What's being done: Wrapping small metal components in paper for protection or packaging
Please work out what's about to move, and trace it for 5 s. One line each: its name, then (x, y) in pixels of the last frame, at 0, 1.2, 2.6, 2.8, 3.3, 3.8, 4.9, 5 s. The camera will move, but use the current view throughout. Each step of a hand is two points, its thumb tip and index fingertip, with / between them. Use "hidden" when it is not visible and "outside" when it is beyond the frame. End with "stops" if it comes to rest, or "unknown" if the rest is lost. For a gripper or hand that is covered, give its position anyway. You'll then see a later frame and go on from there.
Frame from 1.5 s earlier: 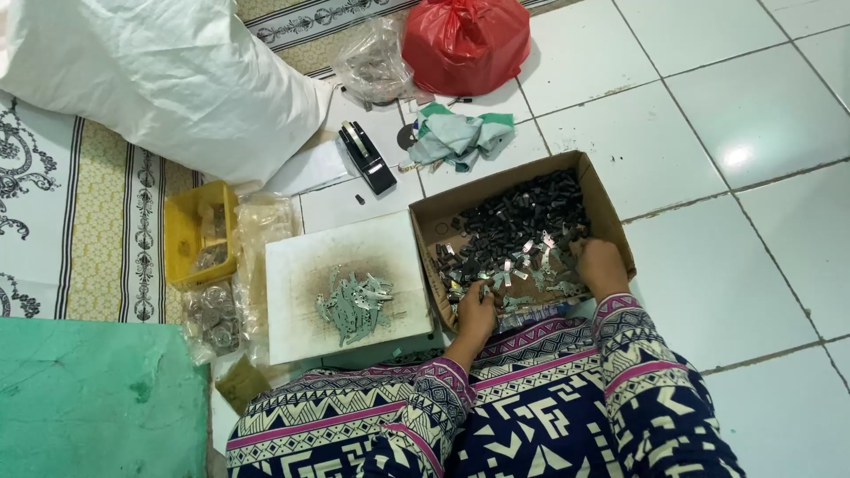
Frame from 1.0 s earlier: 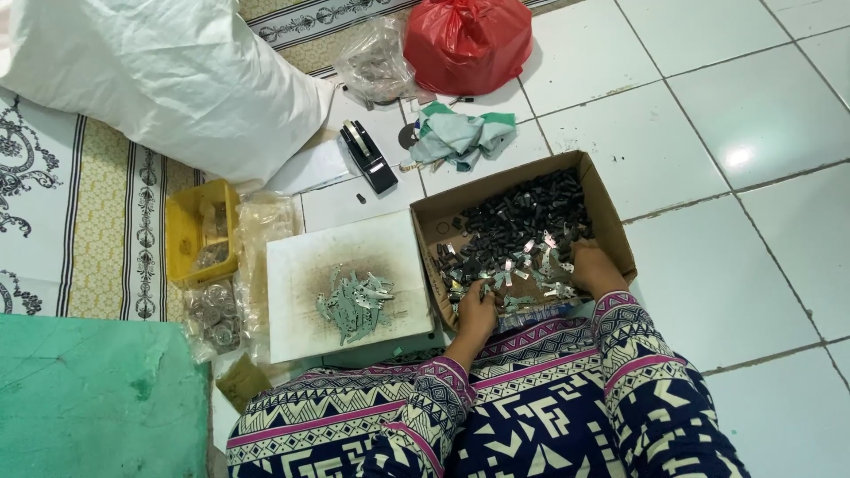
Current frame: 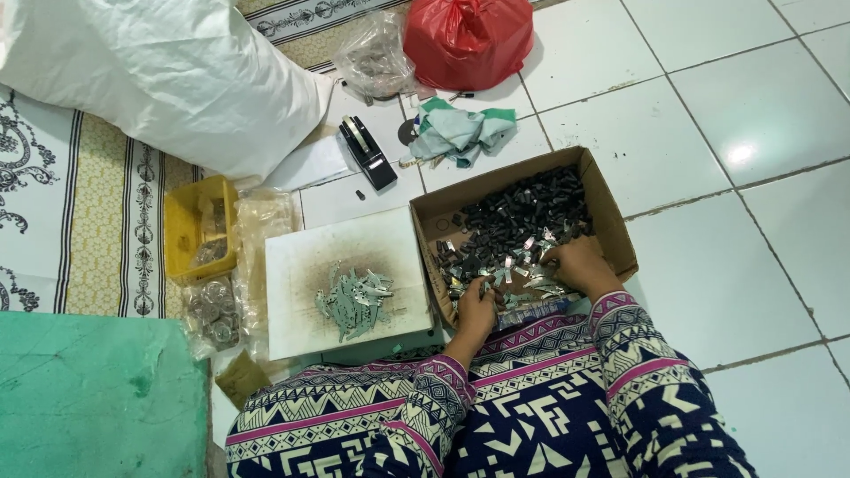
bunch of flat metal plates: (485, 285) (489, 274) (348, 299) (349, 305) hidden hidden hidden hidden
left hand: (491, 292)/(491, 278) (475, 276)/(468, 266) (322, 305)/(312, 283) (324, 301)/(313, 284) (500, 277)/(503, 265) (521, 294)/(517, 290) (526, 273)/(519, 271) (528, 274)/(521, 272)
right hand: (556, 275)/(546, 266) (505, 280)/(509, 266) (372, 300)/(365, 281) (427, 278)/(420, 261) (565, 278)/(559, 268) (558, 270)/(559, 280) (532, 285)/(531, 275) (532, 286)/(530, 274)

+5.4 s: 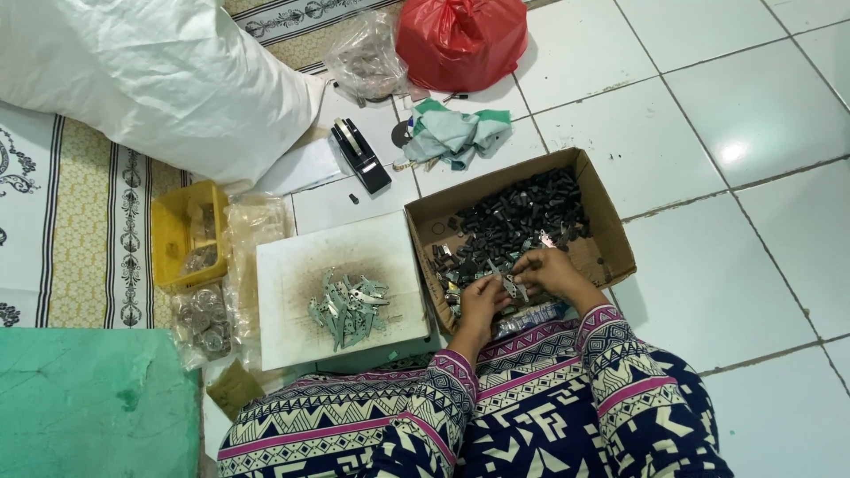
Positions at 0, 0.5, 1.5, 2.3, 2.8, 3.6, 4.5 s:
bunch of flat metal plates: (505, 280) (503, 282) (481, 277) (483, 276) (478, 269) (353, 290) hidden
left hand: (497, 278)/(496, 276) (503, 281)/(499, 278) (484, 277)/(483, 273) (489, 279)/(482, 272) (487, 274)/(476, 266) (362, 299)/(347, 290) (402, 276)/(404, 267)
right hand: (517, 282)/(515, 270) (515, 268)/(516, 261) (525, 290)/(530, 283) (522, 283)/(525, 281) (503, 271)/(505, 259) (372, 300)/(373, 285) (553, 253)/(550, 238)

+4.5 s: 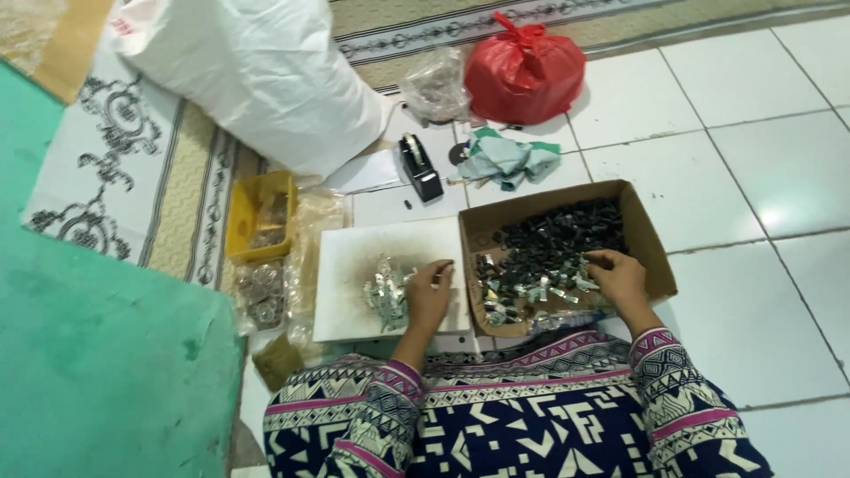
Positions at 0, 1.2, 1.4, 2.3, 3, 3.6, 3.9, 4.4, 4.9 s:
bunch of flat metal plates: hidden hidden hidden (552, 280) (526, 285) (520, 281) (518, 280) (451, 295) (394, 286)
left hand: (449, 269)/(451, 262) (571, 291)/(578, 281) (571, 290)/(576, 284) (554, 277)/(547, 268) (531, 286)/(524, 275) (523, 281)/(516, 272) (521, 285)/(510, 272) (456, 307)/(435, 291) (392, 296)/(372, 271)
right hand: (590, 269)/(587, 256) (615, 272)/(608, 277) (613, 272)/(607, 283) (600, 276)/(599, 278) (590, 278)/(592, 283) (556, 270)/(563, 259) (525, 287)/(532, 273) (461, 310)/(468, 295) (406, 301)/(405, 280)

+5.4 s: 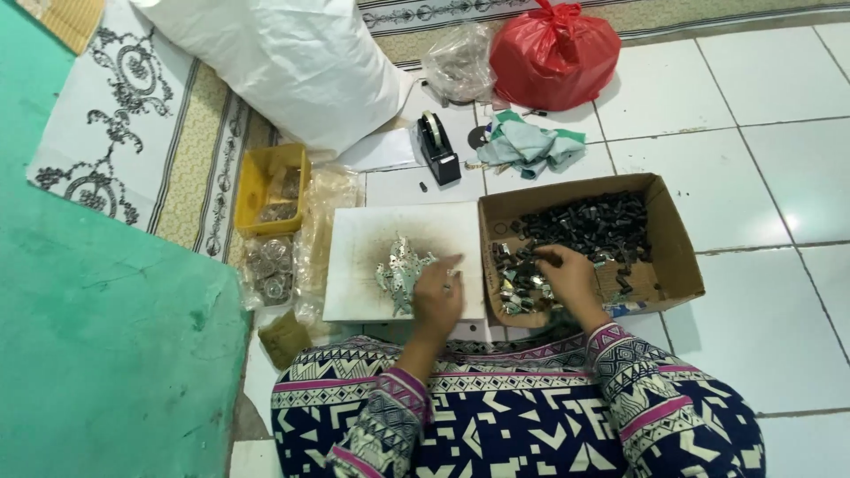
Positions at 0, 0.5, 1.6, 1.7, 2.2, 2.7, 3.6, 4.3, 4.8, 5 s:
handful of small black parts: hidden hidden hidden hidden hidden (536, 284) (537, 263) (539, 259) (537, 257) hidden
left hand: (458, 271)/(462, 257) (511, 296)/(511, 300) (519, 282)/(520, 276) (519, 279)/(519, 271) (523, 289)/(524, 285) (520, 290)/(522, 284) (524, 265)/(521, 254) stops
right hand: (540, 265)/(538, 251) (539, 298)/(532, 295) (540, 293)/(533, 289) (537, 295)/(535, 291) (543, 287)/(538, 285) (538, 298)/(541, 289) (546, 279)/(543, 262) (542, 295)/(532, 280) (534, 290)/(530, 285) (526, 294)/(525, 293)

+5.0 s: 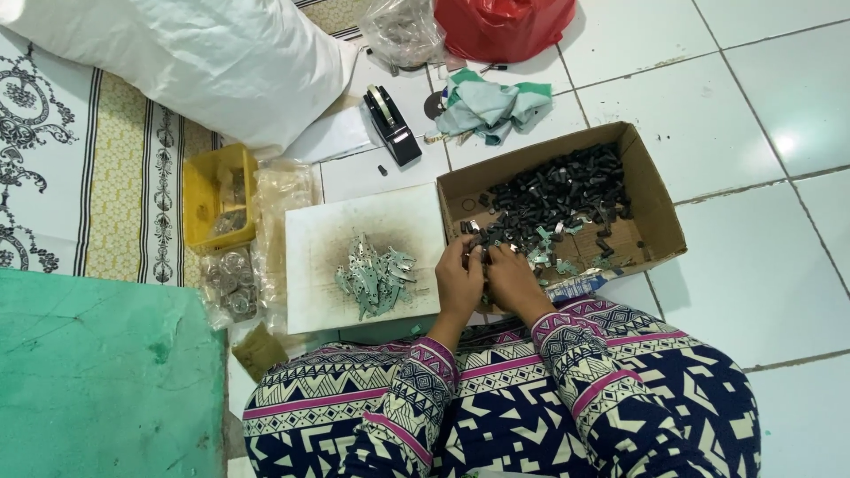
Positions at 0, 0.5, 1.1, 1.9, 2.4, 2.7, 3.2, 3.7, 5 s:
left hand: (477, 248)/(474, 240) (475, 246)/(471, 239) (477, 245)/(473, 237) (481, 246)/(480, 241) (483, 248)/(483, 243) (517, 302)/(520, 284) (555, 324)/(558, 320) (538, 287)/(535, 282) (526, 277)/(524, 267)
right hand: (494, 277)/(493, 275) (486, 298)/(490, 274) (490, 283)/(489, 280) (559, 264)/(561, 249) (547, 253)/(546, 233) (590, 271)/(602, 270) (616, 268)/(614, 261) (599, 261)/(600, 270) (537, 279)/(528, 248)

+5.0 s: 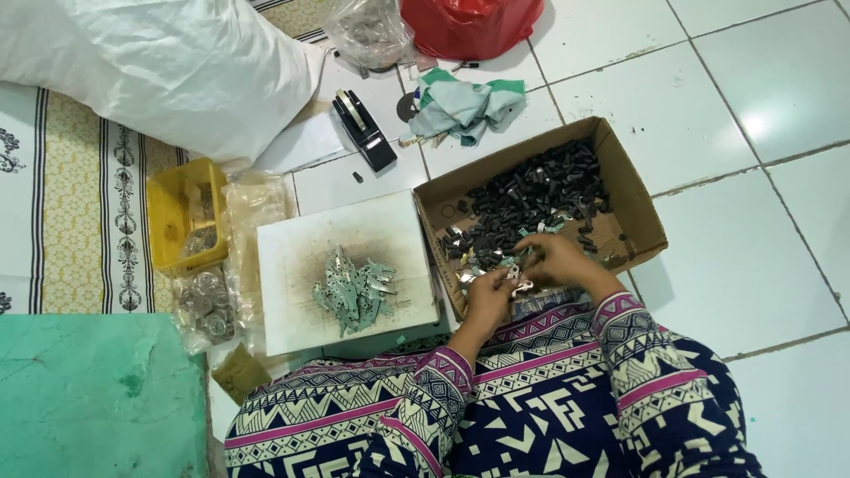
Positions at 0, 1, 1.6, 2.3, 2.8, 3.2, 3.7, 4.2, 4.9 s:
left hand: (514, 282)/(512, 272) (496, 269)/(496, 258) (512, 282)/(506, 268) (509, 276)/(501, 262) (501, 271)/(498, 262) (511, 275)/(502, 264) (505, 268)/(501, 261) (503, 271)/(492, 260) (529, 291)/(524, 278)
right hand: (525, 284)/(515, 252) (517, 290)/(516, 281) (604, 239)/(605, 242) (596, 253)/(594, 257) (552, 268)/(548, 260) (524, 276)/(520, 261) (587, 238)/(587, 243) (546, 259)/(545, 252) (559, 271)/(562, 270)

